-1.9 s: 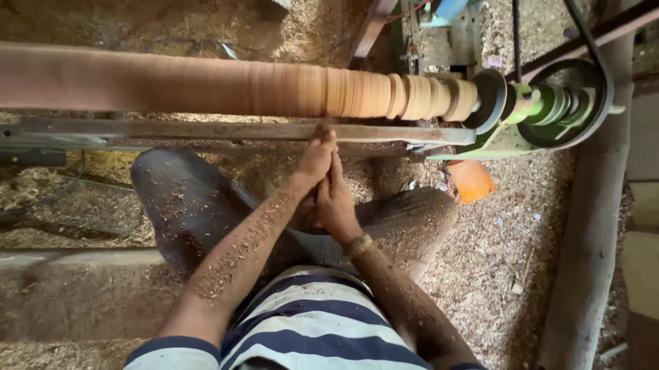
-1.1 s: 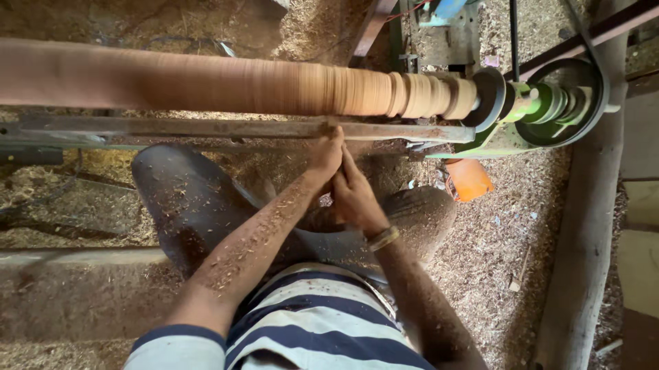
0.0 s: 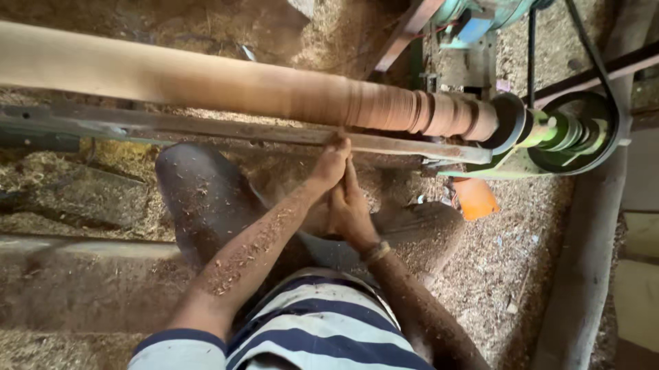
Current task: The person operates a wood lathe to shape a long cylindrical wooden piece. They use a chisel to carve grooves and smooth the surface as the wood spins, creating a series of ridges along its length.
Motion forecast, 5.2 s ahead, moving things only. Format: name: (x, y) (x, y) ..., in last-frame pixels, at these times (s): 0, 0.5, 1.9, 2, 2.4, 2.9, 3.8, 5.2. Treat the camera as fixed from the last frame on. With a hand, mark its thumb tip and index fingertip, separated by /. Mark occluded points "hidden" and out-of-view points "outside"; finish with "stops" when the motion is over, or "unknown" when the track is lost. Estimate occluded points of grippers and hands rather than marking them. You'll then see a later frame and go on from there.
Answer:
narrow turning chisel: (339, 177) (337, 177) (327, 183) (328, 183) (329, 175) (321, 177) (312, 179) (318, 176)
left hand: (347, 138)/(352, 154) (336, 138)/(341, 151) (321, 138)/(328, 148) (320, 138)/(329, 149) (315, 129)/(320, 130) (309, 133)/(304, 127) (324, 135)/(326, 156) (307, 130)/(316, 145)
right hand: (334, 180)/(347, 149) (339, 184)/(342, 155) (331, 180)/(332, 150) (331, 180)/(331, 150) (329, 180)/(328, 154) (322, 181)/(321, 152) (305, 176)/(320, 148) (317, 179)/(318, 149)

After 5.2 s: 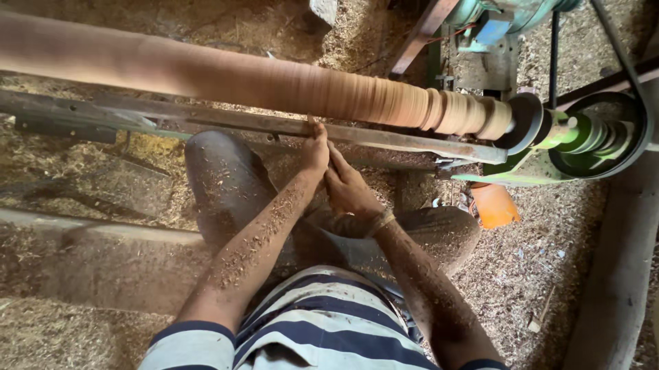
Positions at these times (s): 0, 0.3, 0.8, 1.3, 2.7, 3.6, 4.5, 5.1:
narrow turning chisel: (326, 169) (318, 168) (328, 168) (330, 176) (322, 171) (380, 166) hidden hidden
wide flat chisel: hidden hidden hidden hidden hidden hidden (437, 248) (449, 262)
left hand: (319, 124)/(328, 140) (325, 129)/(330, 150) (333, 131)/(340, 154) (326, 140)/(335, 159) (309, 136)/(319, 145) (319, 173)/(312, 157) (245, 241)/(219, 231) (219, 254)/(195, 260)
right hand: (322, 168)/(326, 139) (314, 167)/(320, 140) (323, 172)/(331, 144) (324, 181)/(326, 155) (334, 182)/(331, 151) (383, 198)/(397, 152) (446, 320)/(461, 321) (454, 259)/(452, 263)

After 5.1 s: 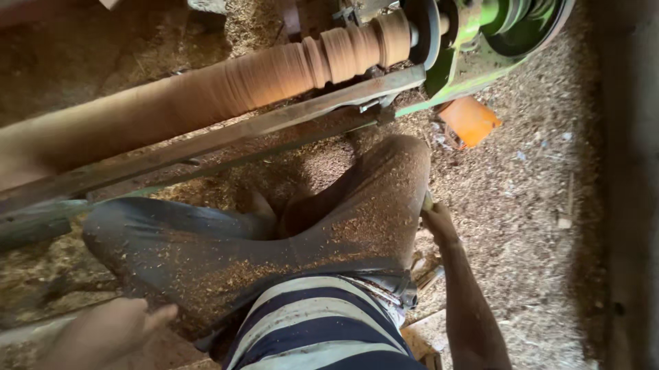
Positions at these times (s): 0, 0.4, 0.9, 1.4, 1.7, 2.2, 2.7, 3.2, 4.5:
wide flat chisel: (427, 203) (402, 177) (325, 149) (327, 146) (333, 166) (329, 151) (332, 149) (342, 148) (346, 139)
left hand: (156, 313)/(131, 330) (302, 177)/(300, 182) (306, 110)/(314, 128) (309, 107)/(323, 119) (285, 129)/(319, 131) (311, 112)/(321, 129) (316, 105)/(328, 125) (328, 103)/(340, 123) (330, 93)/(351, 108)
right hand: (418, 203)/(420, 207) (385, 207)/(392, 177) (308, 166)/(310, 137) (312, 172)/(317, 140) (315, 196)/(313, 162) (313, 168)/(315, 138) (319, 166)/(322, 131) (325, 160)/(326, 134) (334, 150)/(338, 121)

